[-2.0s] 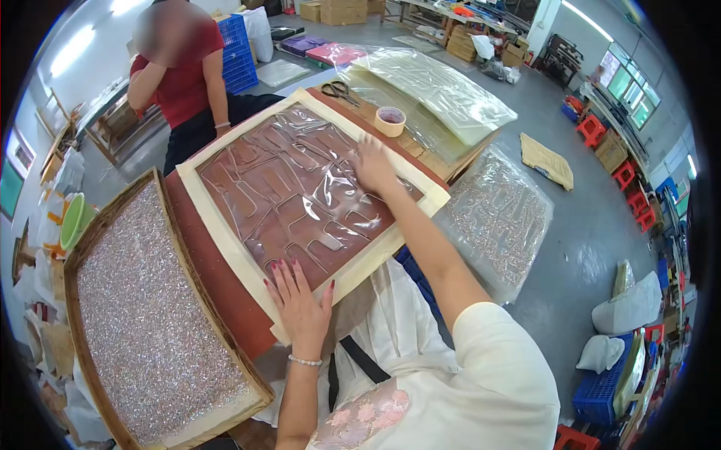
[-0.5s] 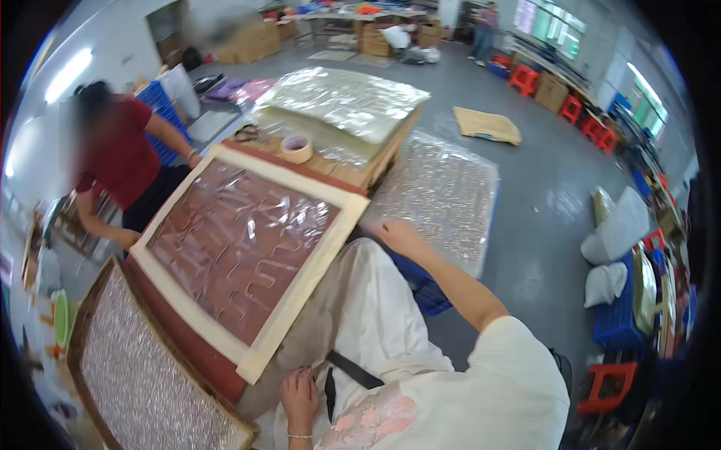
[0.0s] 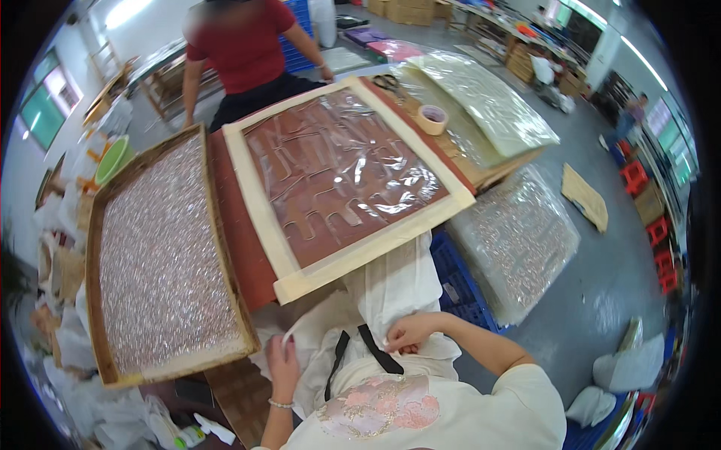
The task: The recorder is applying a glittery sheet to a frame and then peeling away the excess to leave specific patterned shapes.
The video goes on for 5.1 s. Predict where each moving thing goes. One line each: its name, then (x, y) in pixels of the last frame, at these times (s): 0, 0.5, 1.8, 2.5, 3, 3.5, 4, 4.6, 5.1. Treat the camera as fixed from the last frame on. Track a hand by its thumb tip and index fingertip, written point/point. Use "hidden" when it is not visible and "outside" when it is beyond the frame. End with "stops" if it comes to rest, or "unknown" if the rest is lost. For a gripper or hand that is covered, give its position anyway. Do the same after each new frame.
clear patterned sheet with masking tape border: (338, 171) (338, 171) (338, 171) (338, 171) (338, 171) (348, 131) (352, 113) (234, 117) (84, 222)
left hand: (294, 344)/(289, 342) (350, 342)/(338, 328) (167, 355)/(181, 355) (161, 352)/(170, 352) (158, 352)/(171, 354) (163, 352)/(172, 356) (170, 333)/(164, 332) (256, 78)/(190, 76) unknown
right hand: (390, 356)/(406, 358) (356, 343)/(363, 336) (260, 339)/(251, 331) (255, 344)/(239, 337) (248, 342)/(231, 337) (447, 165)/(471, 153) (458, 129)/(457, 127) (336, 155)/(309, 127) (191, 268)/(177, 280)

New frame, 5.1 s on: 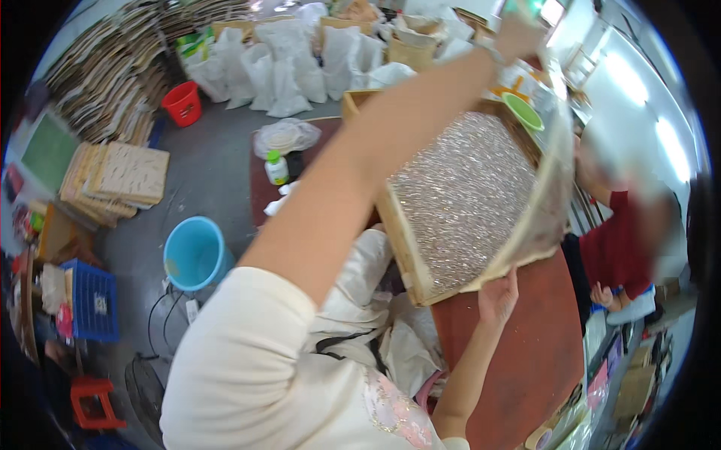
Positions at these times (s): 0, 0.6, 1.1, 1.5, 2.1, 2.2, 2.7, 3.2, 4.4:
clear patterned sheet with masking tape border: (550, 174) (504, 189) (496, 191) (490, 180) stops
left hand: (542, 47)/(536, 44) (444, 136)/(445, 135) (450, 147)/(434, 130) unknown
right hand: (517, 267)/(506, 250) (509, 255)/(505, 262) (504, 247)/(506, 257) (459, 213)/(461, 202) (447, 182)/(449, 167) (449, 185)/(449, 171) (470, 157)/(472, 152) (472, 163)/(481, 152) (493, 148)/(499, 142)

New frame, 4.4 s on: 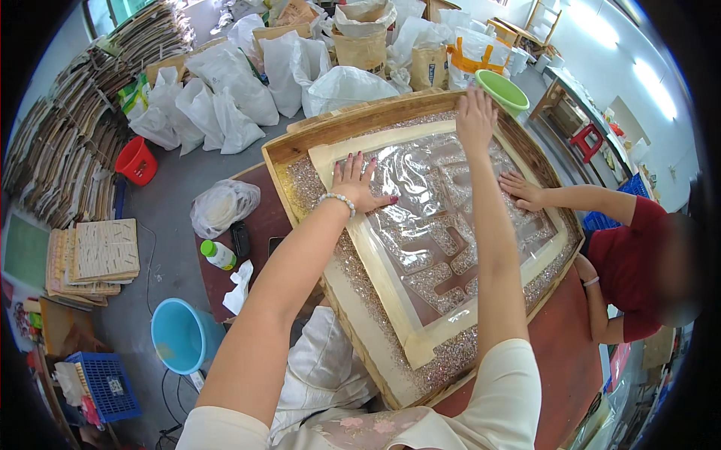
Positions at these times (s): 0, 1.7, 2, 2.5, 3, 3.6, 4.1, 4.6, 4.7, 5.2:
right hand: (456, 119)/(462, 106) (469, 188)/(472, 167) (490, 214)/(505, 192) (540, 218)/(567, 218) (510, 240)/(531, 231) (459, 252)/(477, 228) (409, 264)/(409, 242) (409, 260)/(413, 232) (409, 258)/(413, 231) unknown

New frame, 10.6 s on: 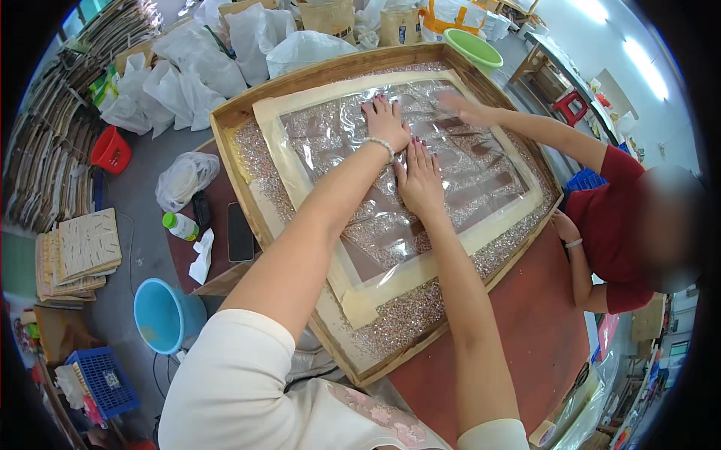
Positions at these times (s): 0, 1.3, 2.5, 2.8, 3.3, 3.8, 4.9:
left hand: (405, 123)/(394, 101) (439, 138)/(437, 121) (452, 148)/(446, 124) (417, 103)/(413, 82) (400, 108)/(384, 85) (390, 121)/(374, 98) (370, 107)/(352, 86)
right hand: (397, 165)/(414, 144) (451, 153)/(469, 146) (457, 166)/(484, 167) (449, 164)/(477, 164) (449, 170)/(477, 168) (394, 171)/(407, 149) (365, 305)/(389, 282)

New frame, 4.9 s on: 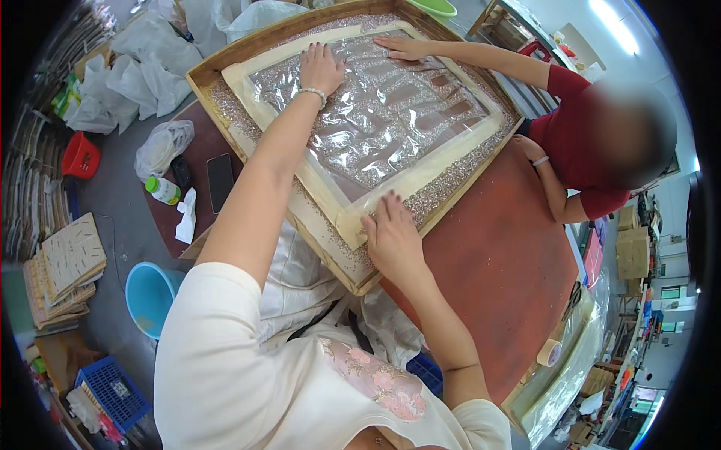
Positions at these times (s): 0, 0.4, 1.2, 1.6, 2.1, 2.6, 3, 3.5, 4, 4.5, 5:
clear patterned sheet with masking tape border: (372, 110) (372, 110) (372, 110) (372, 110) (372, 110) (372, 110) (372, 110) (372, 100) (353, 96) (355, 96) (359, 103)
left hand: (342, 61)/(324, 44) (316, 78)/(289, 61) (319, 77)/(285, 61) unknown
right hand: (363, 219)/(380, 198) (374, 145)/(382, 127) (358, 145)/(374, 123) (369, 157)/(387, 136) (346, 106)/(352, 84) (336, 109)/(343, 88) (318, 126)/(333, 102) (321, 108)/(336, 88) (344, 83)/(350, 65) (360, 98)/(378, 81) (363, 100)/(380, 83)

